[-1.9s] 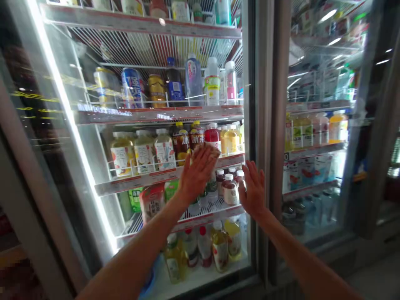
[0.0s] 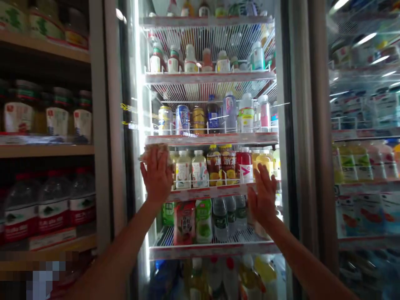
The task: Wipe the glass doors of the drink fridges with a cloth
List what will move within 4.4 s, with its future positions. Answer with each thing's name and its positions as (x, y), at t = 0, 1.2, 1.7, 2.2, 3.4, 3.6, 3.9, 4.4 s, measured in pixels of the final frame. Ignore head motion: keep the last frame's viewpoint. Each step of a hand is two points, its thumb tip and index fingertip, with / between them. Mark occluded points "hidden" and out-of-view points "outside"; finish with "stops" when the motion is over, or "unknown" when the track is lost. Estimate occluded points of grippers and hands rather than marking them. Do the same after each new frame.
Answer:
crumpled beige cloth: (156, 155) (238, 144) (269, 146) (245, 123) (158, 98) (195, 106) (183, 114) (190, 104)
left hand: (177, 172)/(177, 157) (239, 162)/(249, 148) (264, 159)/(278, 149) (238, 138)/(248, 126) (176, 110)/(173, 94) (205, 122)/(205, 104) (193, 125)/(180, 106) (193, 115)/(194, 110)
right hand: (251, 187)/(256, 169) (283, 173)/(292, 154) (290, 165)/(298, 146) (281, 158)/(291, 138) (256, 147)/(261, 127) (248, 139)/(248, 118) (191, 116)/(187, 102) (186, 113)/(181, 95)

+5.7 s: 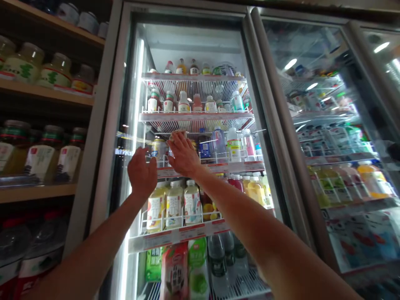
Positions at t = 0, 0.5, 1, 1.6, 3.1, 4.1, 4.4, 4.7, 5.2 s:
crumpled beige cloth: (178, 138) (262, 131) (255, 131) (242, 133) (259, 145) (256, 157) (239, 166) (265, 162) (234, 143)
left hand: (153, 158)/(149, 149) (165, 169)/(156, 154) (165, 169)/(155, 154) (165, 169)/(156, 154) (183, 180)/(177, 161) (196, 197)/(191, 176) (198, 200)/(193, 181) (198, 200)/(194, 182) (186, 198)/(179, 180)
right hand: (172, 153)/(167, 141) (249, 137)/(250, 124) (248, 140)/(248, 127) (238, 144)/(237, 131) (248, 156)/(247, 140) (250, 171)/(249, 154) (238, 181)/(236, 164) (253, 173)/(253, 157) (225, 158)/(224, 143)

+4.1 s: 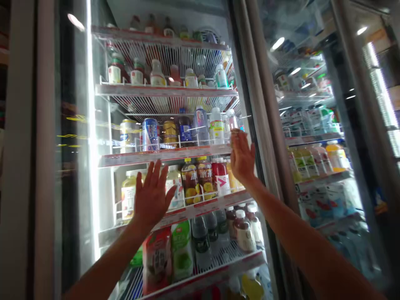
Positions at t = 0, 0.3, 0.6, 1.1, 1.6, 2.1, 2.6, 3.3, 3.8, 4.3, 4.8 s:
crumpled beige cloth: (238, 137) (220, 148) (246, 143) (215, 122) (183, 107) (117, 98) (78, 137) (109, 183) (151, 185) (178, 188) (206, 183)
left hand: (172, 183)/(165, 161) (175, 186)/(168, 165) (175, 186)/(168, 167) (160, 185)/(150, 165) (112, 174)/(102, 155) (46, 171)/(26, 147) (16, 186)/outside (84, 209)/(72, 184) (130, 207)/(120, 185) (164, 204)/(156, 184) (184, 203)/(180, 184)
right hand: (232, 152)/(230, 135) (219, 163)/(217, 145) (234, 154)/(235, 138) (205, 139)/(204, 123) (175, 124)/(171, 104) (117, 114)/(106, 97) (86, 160)/(60, 150) (123, 201)/(101, 194) (161, 199)/(143, 190) (189, 199)/(173, 190) (212, 194)/(200, 183)

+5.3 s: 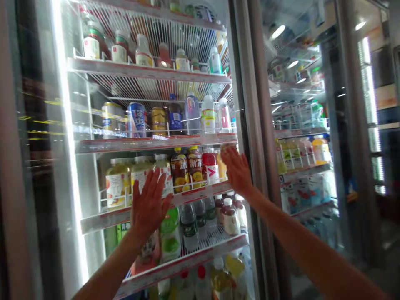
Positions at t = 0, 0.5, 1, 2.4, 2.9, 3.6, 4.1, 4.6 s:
crumpled beige cloth: (229, 152) (247, 174) (226, 190) (151, 223) (118, 227) (61, 261) (66, 216) (56, 219)
left hand: (171, 194)/(166, 175) (184, 212)/(180, 196) (183, 230)/(182, 213) outside/(96, 295) (79, 292)/(66, 268) outside outside/(9, 279) (40, 275)/(19, 248)
right hand: (228, 170)/(221, 156) (244, 193)/(242, 181) (224, 213)/(215, 201) (155, 247)/(139, 238) (123, 257)/(105, 248) (68, 294)/(43, 291) (73, 247)/(47, 239) (69, 238)/(40, 233)

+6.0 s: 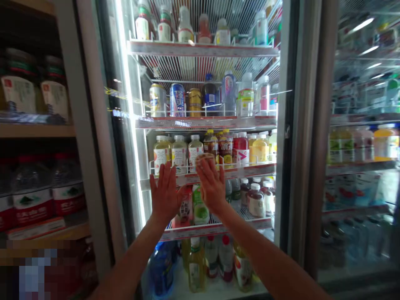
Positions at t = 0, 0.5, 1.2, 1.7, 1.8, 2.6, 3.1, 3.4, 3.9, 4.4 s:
crumpled beige cloth: (205, 162) (247, 159) (288, 152) (279, 146) (259, 146) (269, 141) (234, 149) (191, 149) (141, 146) (133, 142)
left hand: (183, 186)/(173, 167) (195, 180)/(181, 162) (209, 177)/(203, 160) (208, 177)/(201, 160) (209, 177)/(202, 160) (207, 178)/(202, 161) (235, 163)/(239, 147) (196, 159)/(198, 142) (159, 151)/(142, 137) (154, 148)/(138, 135)
right hand: (204, 181)/(199, 166) (246, 176)/(245, 161) (273, 165)/(281, 149) (267, 160)/(273, 143) (255, 162)/(259, 146) (256, 155)/(264, 138) (265, 162)/(272, 140) (250, 158)/(257, 140) (245, 158)/(249, 142) (249, 143)/(252, 129)

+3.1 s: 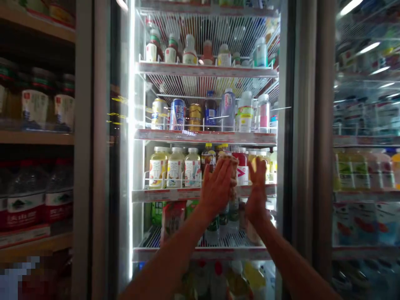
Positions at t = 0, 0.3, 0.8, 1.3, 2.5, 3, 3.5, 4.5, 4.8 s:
crumpled beige cloth: (227, 166) (182, 164) (133, 157) (125, 153) (130, 143) (121, 130) (160, 123) (256, 140) (278, 135)
left hand: (229, 182)/(233, 164) (187, 174)/(189, 157) (150, 163)/(136, 148) (146, 160)/(132, 146) (148, 153)/(137, 139) (143, 140)/(132, 123) (172, 137)/(166, 121) (251, 149)/(262, 138) (272, 149)/(283, 136)
right hand: (258, 184)/(267, 161) (245, 177)/(251, 159) (240, 176)/(245, 159) (245, 160)/(249, 146) (247, 162)/(249, 146) (246, 163)/(250, 146) (247, 163)/(249, 146) (289, 160)/(298, 139) (298, 162)/(308, 141)

